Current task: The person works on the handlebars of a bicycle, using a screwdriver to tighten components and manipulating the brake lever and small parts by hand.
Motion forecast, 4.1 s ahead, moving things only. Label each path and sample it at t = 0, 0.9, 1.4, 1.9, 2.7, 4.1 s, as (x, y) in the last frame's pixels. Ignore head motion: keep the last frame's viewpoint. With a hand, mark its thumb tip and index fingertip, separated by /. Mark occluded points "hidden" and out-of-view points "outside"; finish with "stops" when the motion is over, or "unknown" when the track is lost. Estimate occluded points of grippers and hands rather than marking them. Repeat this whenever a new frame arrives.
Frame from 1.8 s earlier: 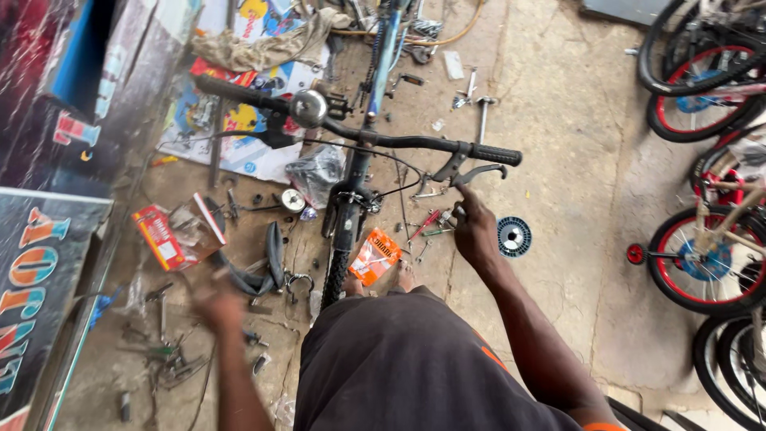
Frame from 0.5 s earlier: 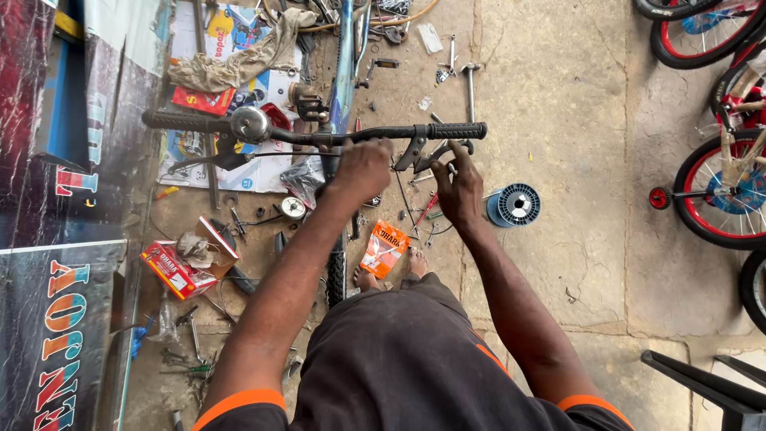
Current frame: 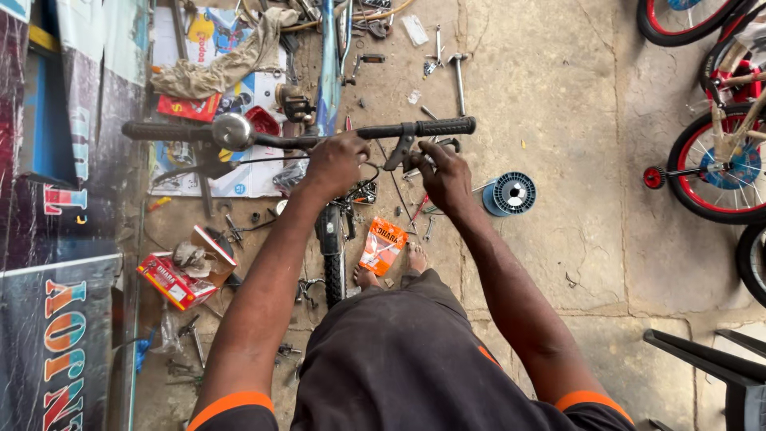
blue bicycle with black handlebar: (327, 139) (327, 139) (324, 137) (318, 144) (316, 137) (298, 129)
black brake lever: (426, 150) (436, 142) (430, 146) (416, 157) stops
black brake cable housing: (370, 177) (399, 225) (378, 215) (404, 214) (425, 267) (485, 225)
left hand: (356, 154)/(365, 157) (345, 201)/(340, 188) (369, 122)/(364, 119) (360, 118)/(358, 121) (351, 117)/(349, 123) (362, 106)/(354, 106)
right hand: (417, 156)/(423, 142) (422, 157)/(411, 165) (421, 160)/(409, 167) (447, 151)/(437, 148) (397, 222)/(400, 228) (445, 280)/(440, 274)

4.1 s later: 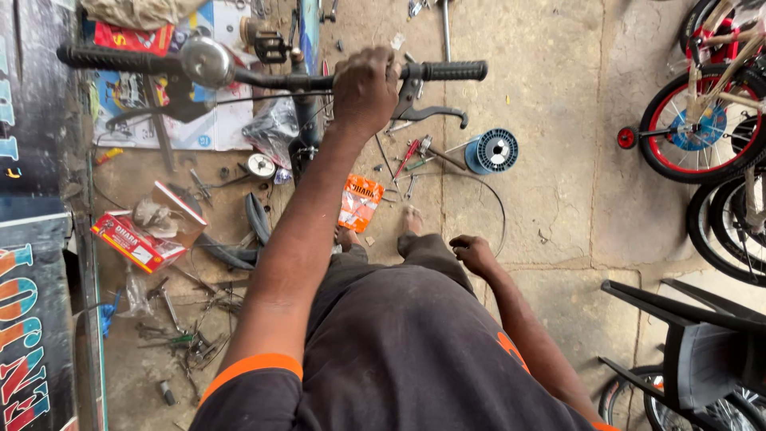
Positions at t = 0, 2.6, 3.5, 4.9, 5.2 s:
blue bicycle with black handlebar: (308, 84) hidden (289, 109) (240, 110) (241, 105)
red screwdriver: (406, 158) (404, 200) (342, 183) (311, 156) (272, 148)
black brake lever: (433, 113) hidden hidden (375, 186) (382, 189)
black brake cable housing: (493, 195) (338, 208) stops
right hand: (456, 250)/(451, 244) (404, 205)/(406, 204) (374, 201)/(381, 191) (367, 193)/(350, 158) (363, 203)/(337, 164)

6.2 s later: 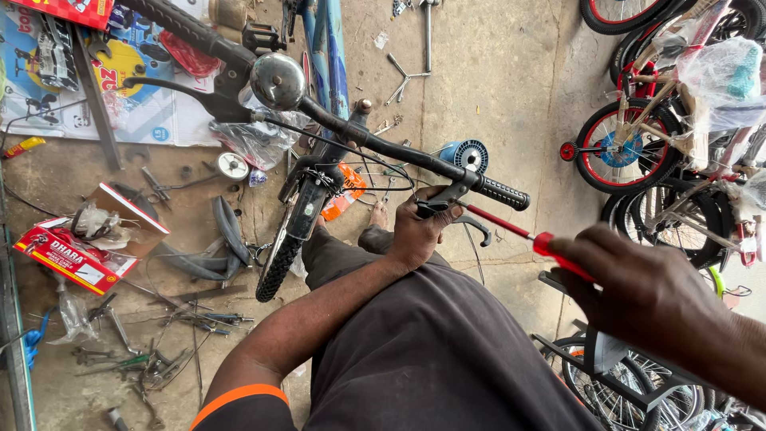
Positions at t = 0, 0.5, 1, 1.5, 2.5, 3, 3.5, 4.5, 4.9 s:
blue bicycle with black handlebar: (347, 129) (348, 135) (343, 138) (344, 132) (341, 129) (340, 124) (338, 126) (334, 131) (333, 121)
red screwdriver: (534, 238) (538, 227) (501, 217) (531, 228) (523, 211) (543, 208) (542, 212) (554, 196) (555, 167)
black brake lever: (469, 221) (473, 219) (476, 217) (468, 215) (473, 205) (468, 211) (471, 204) (447, 197) (443, 202)
left hand: (460, 209)/(456, 193) (459, 209)/(458, 193) (461, 210)/(460, 197) (459, 201)/(454, 187) (464, 201)/(458, 186) (435, 184)/(452, 179) (435, 173)/(445, 178) (403, 165)/(420, 167) (402, 173)/(414, 166)
right hand: (554, 286)/(544, 245) (557, 257)/(551, 219) (541, 233)/(558, 230) (544, 257)/(549, 226) (556, 244)/(539, 208) (573, 228)/(574, 208) (578, 228)/(565, 202) (560, 217)/(562, 193) (525, 201)/(535, 183)

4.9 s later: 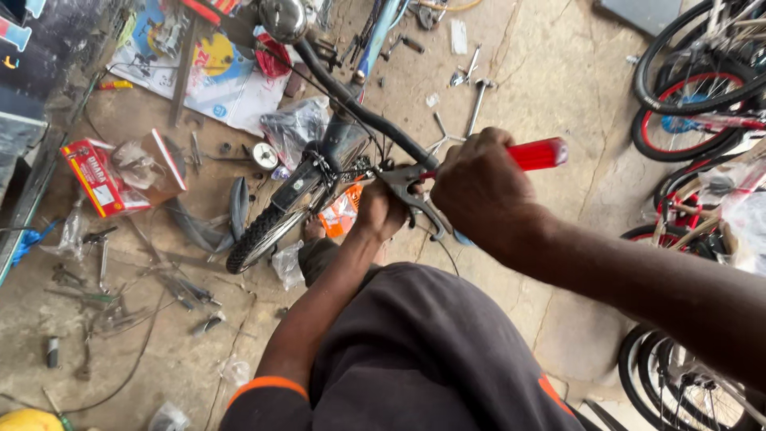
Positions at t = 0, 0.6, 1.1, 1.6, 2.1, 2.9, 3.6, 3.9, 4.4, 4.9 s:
blue bicycle with black handlebar: (352, 104) (350, 100) (350, 113) (347, 101) (348, 120) (350, 120) (356, 102) (355, 94) (361, 115) (363, 114)
red screwdriver: (503, 160) (493, 193) (415, 178) (403, 168) (382, 179) (395, 187) (397, 169) (398, 181) (396, 198) (399, 201)
black brake lever: (425, 210) (422, 213) (391, 217) (388, 196) (380, 200) (381, 201) (388, 188) (386, 192) hidden hidden
left hand: (397, 171)/(408, 167) (395, 167)/(404, 162) (375, 176)/(402, 174) (361, 170)/(400, 177) (361, 185)/(385, 188) (362, 181)/(386, 182) (369, 165)/(386, 169) (372, 168)/(388, 169) (381, 171)/(398, 182) (382, 167)/(403, 178)
right hand: (472, 187)/(484, 172) (457, 206)/(457, 202) (413, 188)/(412, 175) (402, 181)/(413, 172) (393, 194)/(401, 189) (395, 183)/(410, 180) (400, 173)/(412, 172) (393, 181)/(410, 172) (394, 192)/(409, 190) (399, 195)/(407, 186)

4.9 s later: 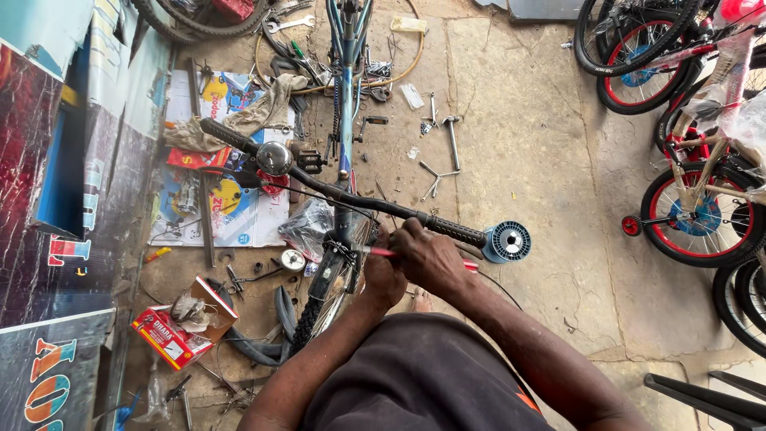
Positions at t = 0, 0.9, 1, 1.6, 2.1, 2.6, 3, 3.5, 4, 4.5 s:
blue bicycle with black handlebar: (343, 198) (340, 193) (337, 193) (339, 198) (337, 198) (334, 199) (336, 194) (343, 189) (327, 187) (323, 193)
red screwdriver: (401, 255) (425, 258) (422, 260) (420, 275) (421, 265) (400, 280) (438, 280) (439, 270) (429, 254) (395, 263)
black brake lever: hidden (395, 253) (393, 254) (391, 256) (400, 261) (387, 289) (387, 280) (386, 276) (374, 265) (391, 286)
left hand: (379, 231)/(400, 233) (367, 224)/(395, 226) (365, 224)/(390, 225) (366, 223)/(382, 227) (382, 225)/(392, 229) (382, 241)/(399, 242) (397, 254)/(402, 257) (404, 255)/(406, 260) (387, 243)/(390, 249) (382, 269)/(393, 271)
right hand: (398, 250)/(403, 240) (420, 269)/(438, 260) (418, 268)/(433, 264) (424, 283)/(438, 287) (400, 276)/(407, 275) (392, 287)/(400, 290) (426, 253)/(419, 259) (422, 249)/(428, 263) (407, 241)/(417, 248) (389, 274)/(393, 272)

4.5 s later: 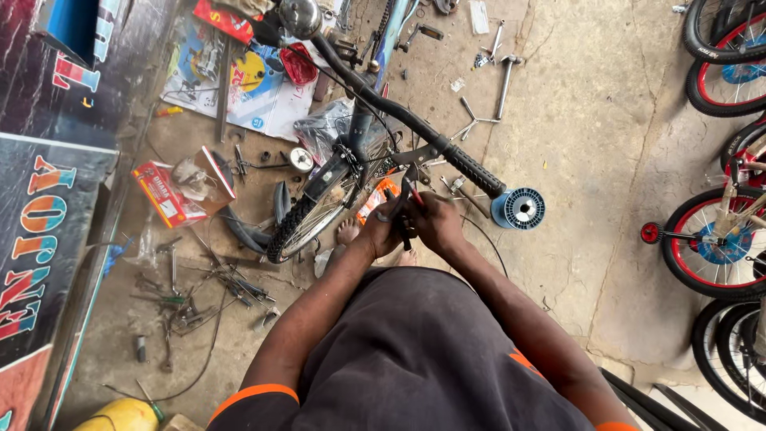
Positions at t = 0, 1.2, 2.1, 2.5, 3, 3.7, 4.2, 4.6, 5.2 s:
blue bicycle with black handlebar: (366, 96) (378, 90) (291, 72) (271, 78) (358, 90) stops
red screwdriver: (418, 198) (461, 223) outside outside (518, 255) (407, 225) (432, 202) (418, 210) (450, 226)
black brake lever: (405, 219) (387, 51) (275, 1) (235, 1) (351, 196) (382, 207) (397, 228) (399, 234) (385, 240)
left hand: (401, 199)/(411, 205) (406, 53)/(390, 61) (301, 9)/(276, 7) outside (330, 158)/(345, 175) (374, 199)/(407, 184) (372, 188)/(408, 185) (376, 196)/(412, 189) (385, 199)/(394, 207)
right hand: (408, 207)/(413, 206) (442, 216)/(446, 220) (554, 376)/(553, 371) (571, 401)/(568, 398) (506, 239)/(503, 235) (406, 241)/(406, 220) (421, 208)/(420, 186) (415, 214)/(411, 194) (423, 221)/(425, 215)

